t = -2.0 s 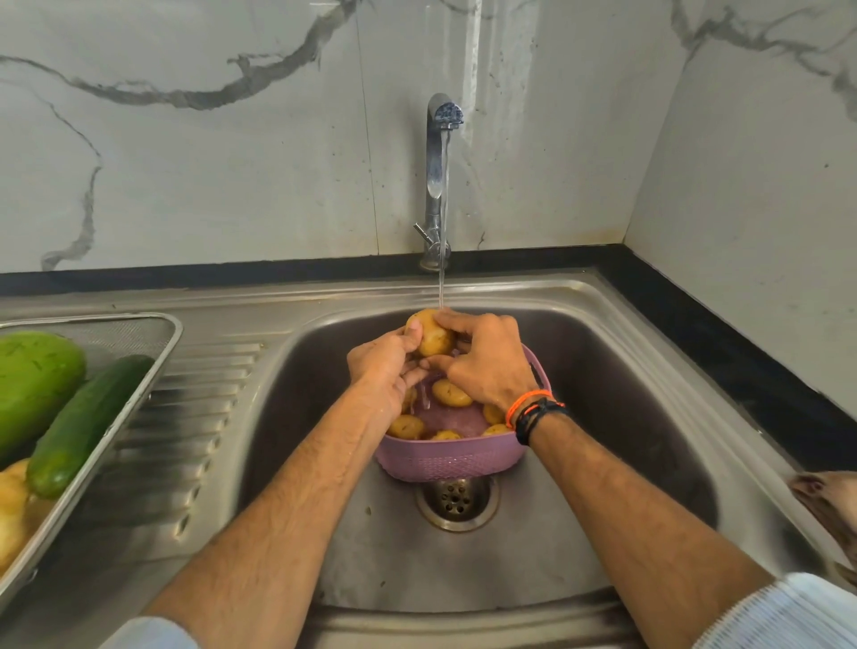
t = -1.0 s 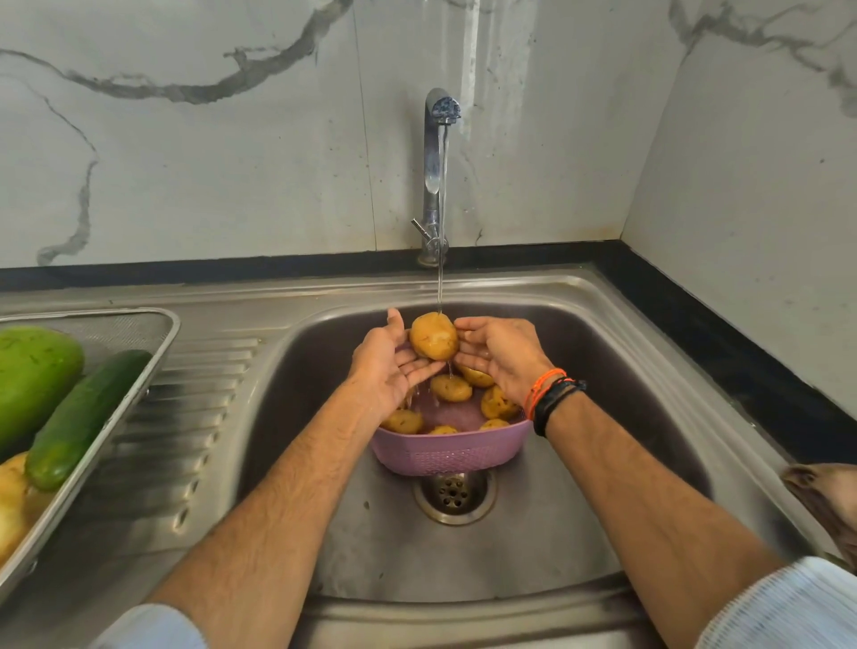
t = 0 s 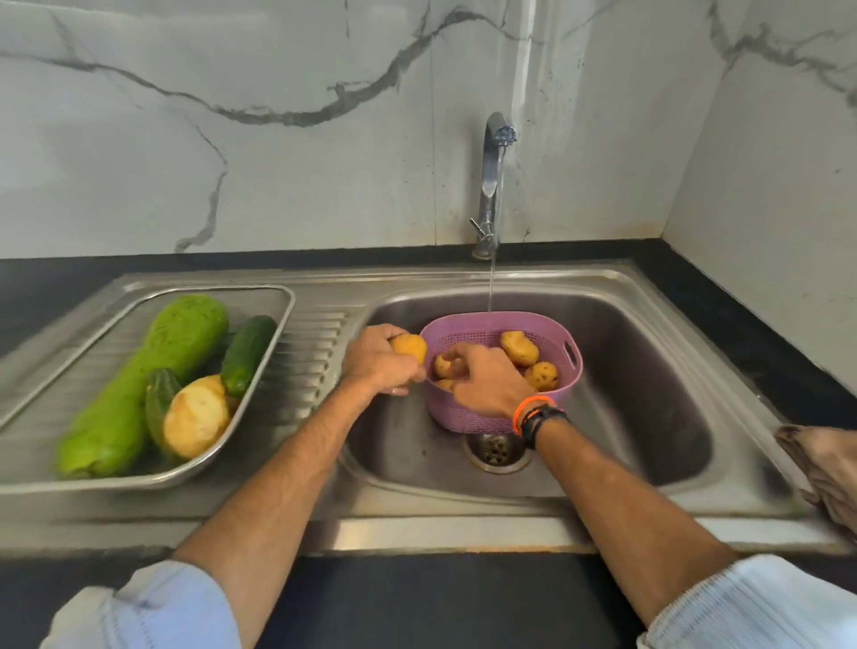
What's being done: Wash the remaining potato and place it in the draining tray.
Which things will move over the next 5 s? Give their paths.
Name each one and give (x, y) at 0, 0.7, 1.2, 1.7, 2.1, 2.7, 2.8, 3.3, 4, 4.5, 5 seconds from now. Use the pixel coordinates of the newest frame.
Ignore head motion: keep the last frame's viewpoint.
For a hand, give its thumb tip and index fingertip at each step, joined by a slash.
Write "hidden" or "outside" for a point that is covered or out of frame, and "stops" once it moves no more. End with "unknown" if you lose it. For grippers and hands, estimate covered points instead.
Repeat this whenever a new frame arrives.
oval yellow potato: (407, 349) (410, 386) (413, 394) (300, 308) (213, 317) (216, 333) (215, 332) (211, 343) stops
left hand: (420, 376)/(415, 338) (413, 418)/(421, 370) (419, 431)/(422, 379) (330, 348)/(299, 294) (242, 336)/(196, 303) (224, 352)/(208, 316) (221, 352)/(201, 316) (341, 313)/(324, 284) (473, 355)/(457, 335) (485, 367)/(469, 346) (484, 366)/(471, 346)
right hand: (455, 387)/(443, 373) (444, 408)/(444, 377) (443, 411)/(443, 380) (372, 361)/(373, 334) (276, 345)/(274, 320) (282, 346)/(278, 321) (285, 347)/(281, 321) (401, 331)/(397, 310) (494, 359)/(501, 345) (505, 354)/(521, 340) (509, 345)/(517, 335)

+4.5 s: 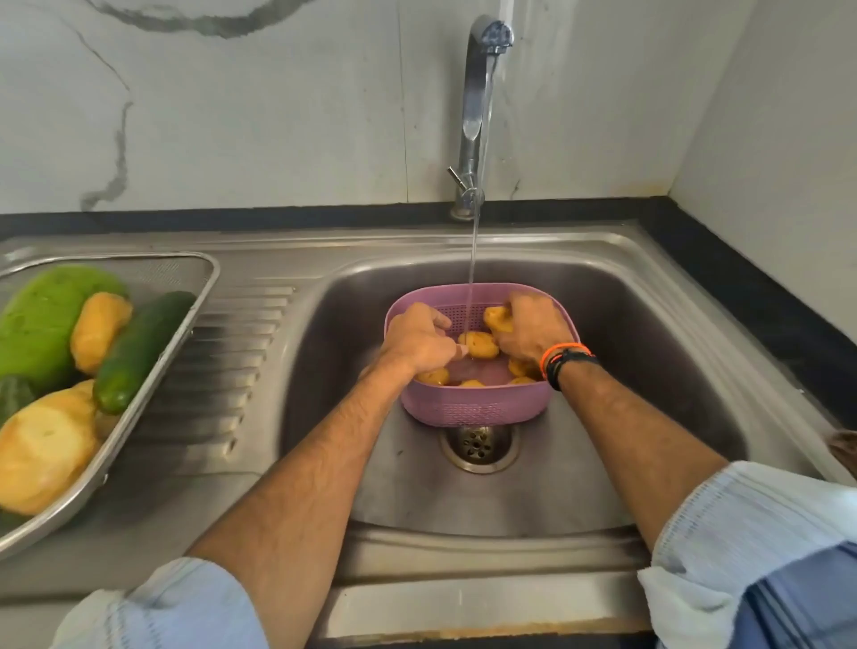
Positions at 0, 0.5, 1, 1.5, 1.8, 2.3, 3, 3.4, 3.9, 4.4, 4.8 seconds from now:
long knobbly yellow potato: (502, 320) (498, 320) (467, 302) (468, 289) (467, 286) (469, 287) (467, 290) (466, 290) (466, 288) (468, 292) (471, 296)
left hand: (466, 351)/(448, 326) (466, 351)/(451, 326) (456, 301)/(463, 294) (469, 313)/(453, 276) (464, 297)/(458, 268) (478, 292)/(474, 279) (469, 296)/(472, 274) (471, 299)/(466, 271) (471, 284)/(456, 257) (472, 284)/(459, 265) (477, 289)/(463, 269)
right hand: (490, 334)/(509, 317) (494, 323)/(504, 311) (473, 295)/(472, 279) (466, 270)/(466, 275) (467, 273)/(473, 272) (480, 250)/(479, 269) (476, 253)/(475, 265) (472, 260)/(469, 271) (467, 265)/(460, 265) (472, 263)/(465, 265) (474, 264)/(465, 270)

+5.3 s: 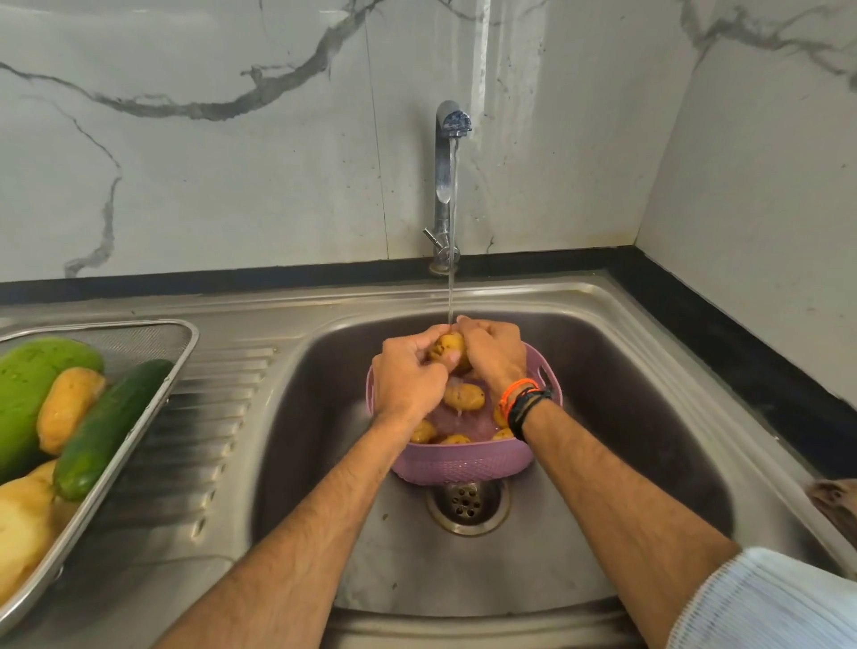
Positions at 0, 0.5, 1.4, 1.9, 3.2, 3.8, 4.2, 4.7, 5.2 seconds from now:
long knobbly yellow potato: (450, 349) (445, 346) (446, 346) (441, 343) (437, 338) (426, 343) (433, 343) stops
left hand: (458, 351)/(448, 321) (453, 356)/(440, 316) (457, 361)/(443, 316) (445, 362)/(435, 313) (456, 365)/(445, 342) (434, 375)/(426, 322) (438, 375)/(429, 321) (437, 372)/(429, 320) (444, 370)/(426, 327)
right hand: (461, 315)/(450, 335) (441, 310)/(442, 335) (454, 325)/(451, 335) (450, 326)/(440, 325) (457, 321)/(447, 317) (445, 336)/(443, 321) (450, 335)/(447, 321) (447, 335)/(457, 320) (448, 335)/(454, 323)

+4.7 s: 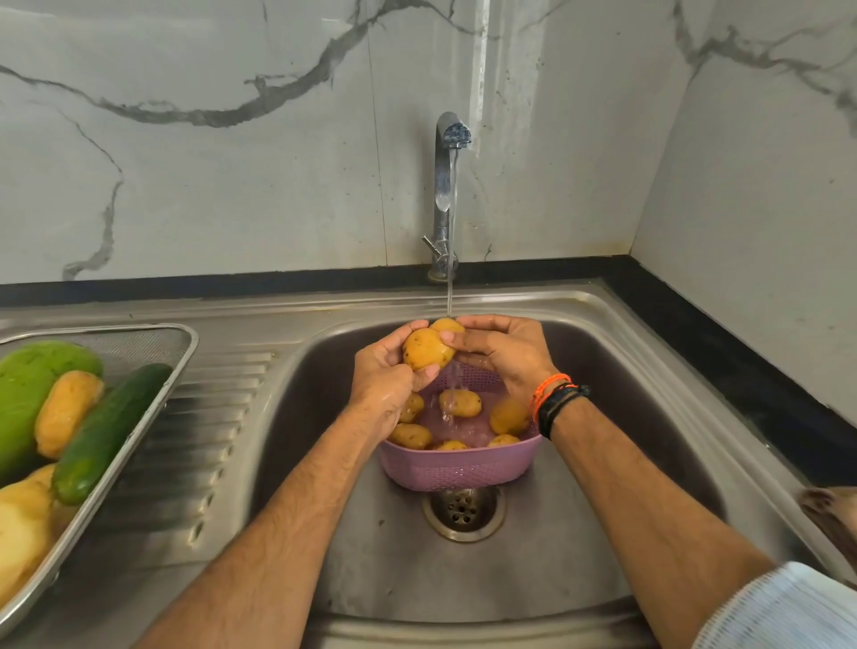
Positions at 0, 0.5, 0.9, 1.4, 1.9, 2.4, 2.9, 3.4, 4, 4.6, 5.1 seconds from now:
left hand: (435, 378)/(428, 326) (442, 376)/(424, 333) (446, 376)/(430, 335) (419, 351)/(420, 340) (427, 350)/(422, 345) (433, 353)/(422, 349) (429, 346)/(429, 346) (428, 349)/(431, 337) (440, 345)/(427, 325) (428, 355)/(433, 331) (425, 345)/(436, 338)
right hand: (446, 341)/(455, 326) (447, 341)/(452, 330) (433, 355)/(451, 337) (442, 367)/(442, 326) (441, 380)/(437, 334) (440, 361)/(444, 327) (436, 340)/(444, 323) (438, 339)/(443, 324) (441, 337)/(428, 330) (444, 386)/(436, 323) (453, 374)/(437, 323)

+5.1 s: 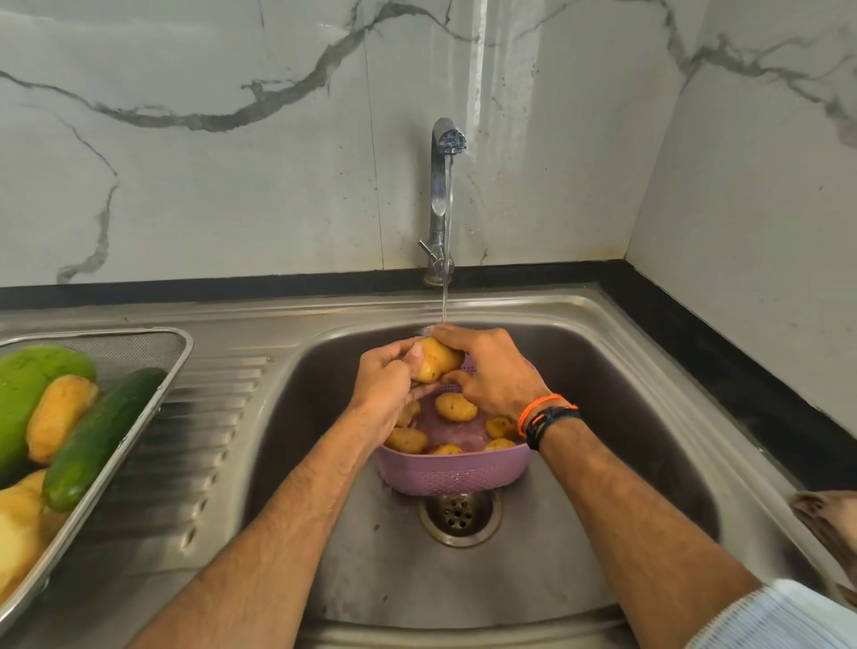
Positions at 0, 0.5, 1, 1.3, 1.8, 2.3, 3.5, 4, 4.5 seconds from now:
long knobbly yellow potato: (435, 359) (434, 356) (434, 352) (437, 354) (432, 346) stops
left hand: (420, 350)/(431, 342) (421, 352)/(430, 337) (433, 361)/(432, 327) (437, 362)/(440, 327) (415, 354)/(423, 336) (409, 353)/(419, 342) (416, 355)/(432, 348) (412, 355)/(413, 330) (419, 355)/(414, 316)
right hand: (448, 378)/(432, 328) (455, 374)/(434, 330) (444, 376)/(439, 328) (441, 377)/(436, 322) (434, 374)/(442, 320) (429, 364)/(443, 320) (427, 341)/(440, 313) (432, 352)/(440, 327) (424, 357)/(442, 327)

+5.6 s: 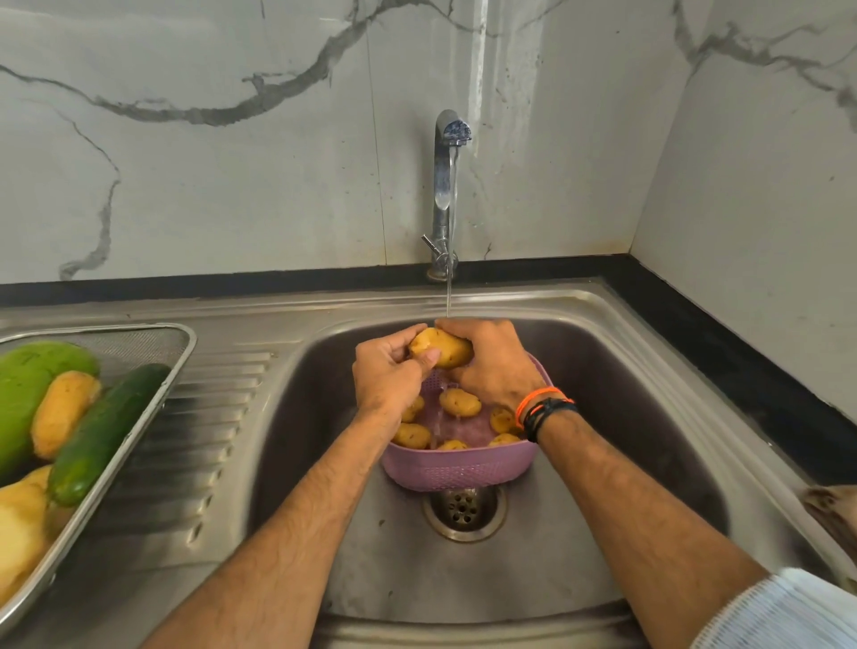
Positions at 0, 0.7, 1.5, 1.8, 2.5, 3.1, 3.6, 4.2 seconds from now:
long knobbly yellow potato: (441, 348) (456, 342) (451, 341) (454, 332) (437, 345) (436, 343) (437, 350) (435, 357)
left hand: (435, 353)/(424, 325) (444, 356)/(442, 330) (441, 355)/(435, 330) (429, 351)/(418, 330) (434, 353)/(415, 329) (432, 353)/(414, 333) (434, 354)/(433, 350) (454, 363)/(460, 329)
right hand: (450, 369)/(437, 321) (460, 361)/(454, 332) (456, 361)/(442, 333) (443, 353)/(462, 313) (439, 357)/(444, 324) (441, 355)/(448, 324) (442, 333)/(440, 313) (449, 307)/(448, 323)

